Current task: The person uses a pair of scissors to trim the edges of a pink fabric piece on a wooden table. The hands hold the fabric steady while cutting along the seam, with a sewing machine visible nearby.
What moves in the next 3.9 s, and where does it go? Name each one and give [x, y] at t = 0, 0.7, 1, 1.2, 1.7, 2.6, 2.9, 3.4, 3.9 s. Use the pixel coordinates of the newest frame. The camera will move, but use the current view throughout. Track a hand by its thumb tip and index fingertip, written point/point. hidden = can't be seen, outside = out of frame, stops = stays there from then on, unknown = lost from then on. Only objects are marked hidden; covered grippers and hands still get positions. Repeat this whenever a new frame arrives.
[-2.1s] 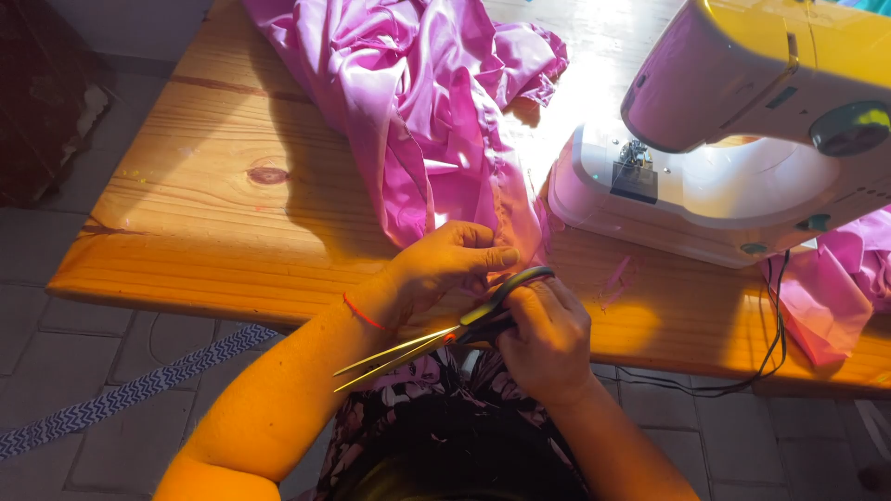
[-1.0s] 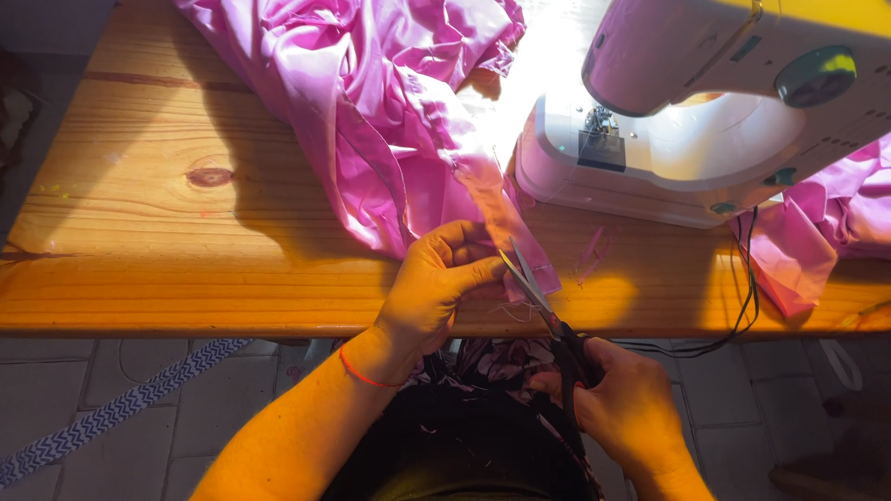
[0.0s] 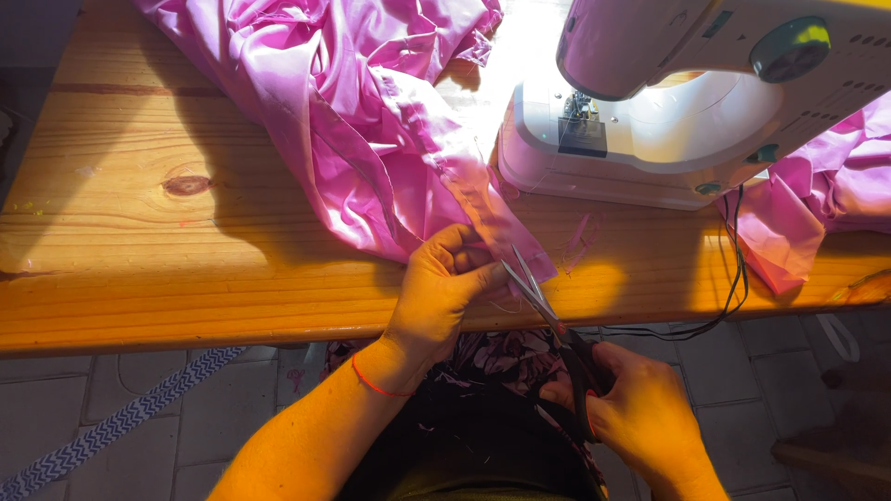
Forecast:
black-handled scissors: [555, 327] [452, 60] outside [456, 73] [534, 252] [530, 260] [534, 264] [541, 273] [544, 272]
large pink satin fabric: [355, 104] [303, 44] outside [275, 16] [312, 37] [309, 54] stops
left hand: [510, 268]/[507, 237] [355, 3]/outside [363, 2]/outside [387, 105]/[376, 77] [458, 163]/[425, 111] [476, 193]/[433, 120] [479, 198]/[445, 123] [468, 178]/[474, 183] [485, 203]/[479, 185]
right hand: [549, 387]/[586, 393] [384, 128]/[399, 109] [393, 5]/[392, 8] [434, 156]/[451, 116] [516, 309]/[549, 309] [515, 321]/[536, 319] [519, 322]/[532, 304] [528, 325]/[550, 324] [527, 330]/[555, 332]

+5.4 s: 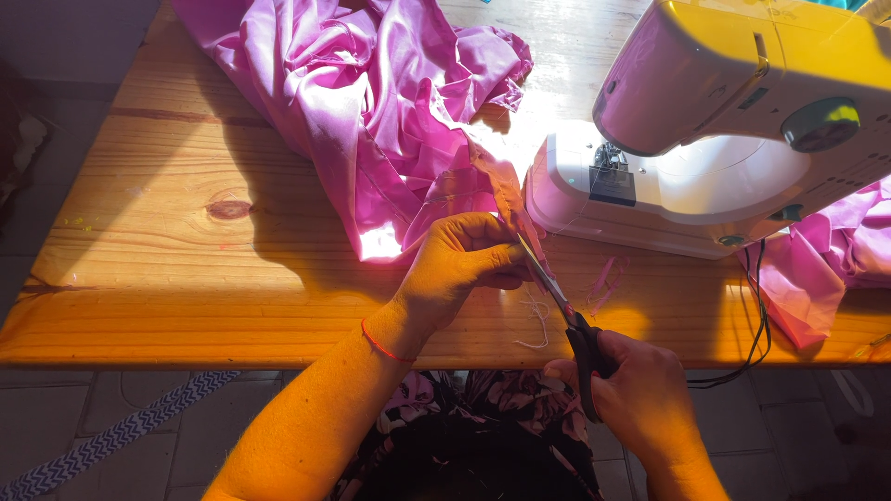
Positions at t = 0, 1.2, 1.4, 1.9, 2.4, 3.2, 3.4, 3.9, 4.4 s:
left hand: [528, 252]/[522, 253] [530, 251]/[524, 257] [532, 254]/[528, 257] [535, 254]/[535, 261] [525, 247]/[525, 249] [535, 258]/[523, 267] [534, 264]/[538, 266] [523, 240]/[523, 235] [528, 249]/[531, 215]
right hand: [550, 367]/[574, 367] [549, 372]/[576, 382] [550, 375]/[579, 382] [549, 375]/[595, 387] [547, 376]/[571, 377] [552, 378]/[594, 391] [552, 377]/[595, 391] [558, 379]/[577, 378] [558, 379]/[582, 387]

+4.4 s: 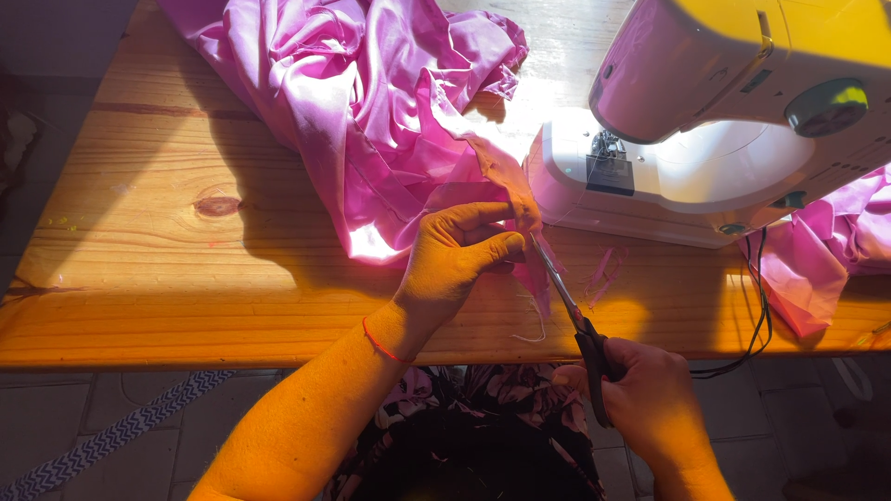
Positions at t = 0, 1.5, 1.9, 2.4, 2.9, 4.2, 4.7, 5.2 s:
black-handled scissors: [576, 316] [563, 296] [564, 299] [562, 291] [563, 291] [571, 287] stops
left hand: [523, 243]/[526, 208] [517, 233]/[524, 216] [521, 231]/[527, 200] [523, 236]/[522, 191] [526, 241]/[525, 196] [525, 216]/[527, 182] [529, 218]/[533, 180] [525, 212]/[527, 174]
right hand: [556, 374]/[580, 382] [546, 356]/[549, 351] [546, 359]/[556, 370] [538, 346]/[558, 350] [544, 342]/[563, 356] [550, 336]/[581, 345] [549, 333]/[580, 337] [557, 335]/[595, 342]

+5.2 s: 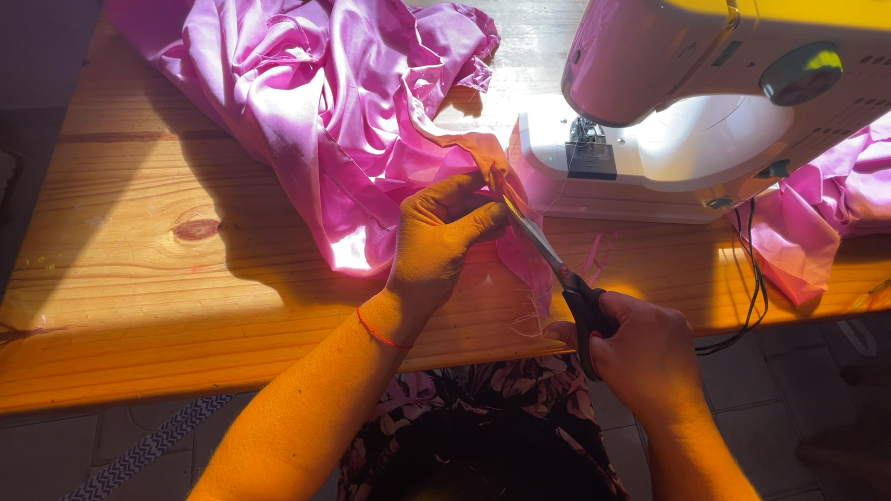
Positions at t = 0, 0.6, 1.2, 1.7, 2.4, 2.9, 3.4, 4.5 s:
left hand: [506, 207]/[505, 168] [512, 214]/[517, 190] [517, 223]/[518, 192] [494, 184]/[506, 185] [510, 212]/[512, 191] [510, 216]/[511, 198] [512, 215]/[517, 199] [501, 200]/[503, 187]
right hand: [552, 327]/[592, 330] [544, 321]/[580, 321] [546, 320]/[580, 321] [562, 327]/[591, 325] [573, 320]/[606, 327] [595, 326]/[600, 325] [600, 327]/[606, 327] [601, 337]/[608, 326]

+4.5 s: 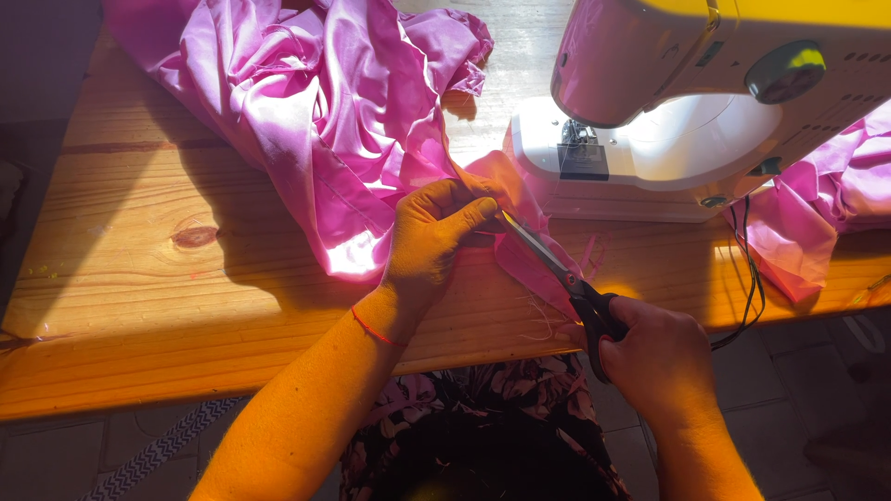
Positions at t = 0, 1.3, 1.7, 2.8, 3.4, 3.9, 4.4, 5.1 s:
black-handled scissors: [572, 283] [563, 269] [564, 269] [565, 265] [562, 264] [561, 260] [563, 263] [566, 267]
left hand: [494, 203]/[496, 190] [506, 216]/[507, 196] [503, 203]/[501, 206] [500, 206]/[495, 180] [509, 202]/[503, 180] [509, 205]/[506, 182] [501, 195]/[500, 195] [485, 170]/[479, 160]
right hand: [599, 337]/[605, 326] [595, 323]/[604, 325] [585, 322]/[609, 325] [601, 322]/[611, 323] [584, 320]/[604, 321] [586, 316]/[603, 313] [585, 315]/[605, 314] [575, 315]/[605, 319]

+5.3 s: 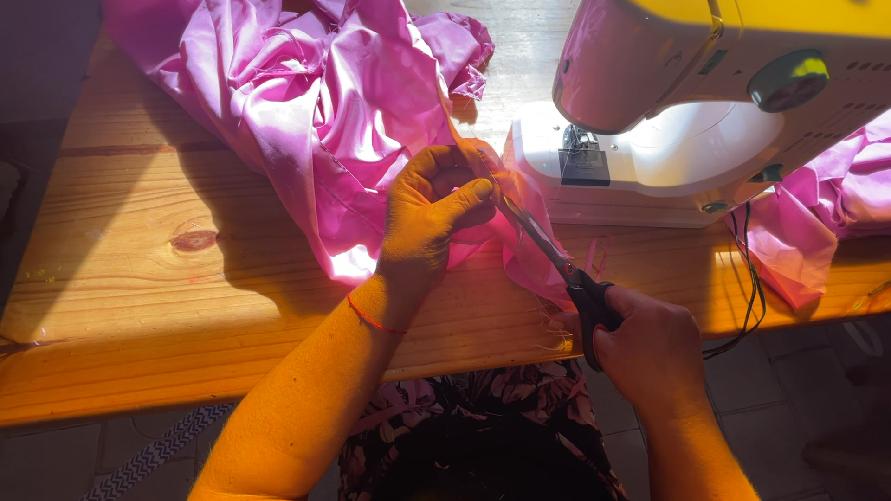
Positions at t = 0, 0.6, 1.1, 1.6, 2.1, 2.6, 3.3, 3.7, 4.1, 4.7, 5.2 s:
left hand: [490, 185]/[480, 161] [496, 184]/[481, 160] [508, 185]/[489, 153] [505, 194]/[487, 155] [511, 195]/[491, 149] [518, 199]/[501, 150] [502, 163]/[489, 185] [502, 179]/[494, 169] [510, 190]/[503, 171] [513, 195]/[507, 173] [519, 201]/[514, 177]
right hand: [584, 320]/[601, 319] [595, 321]/[597, 312] [589, 319]/[595, 314] [547, 311]/[579, 314] [551, 308]/[578, 319] [536, 310]/[575, 321] [584, 322]/[605, 328] [590, 321]/[609, 321] [599, 317]/[610, 312] [591, 313]/[595, 307] [576, 310]/[583, 305]

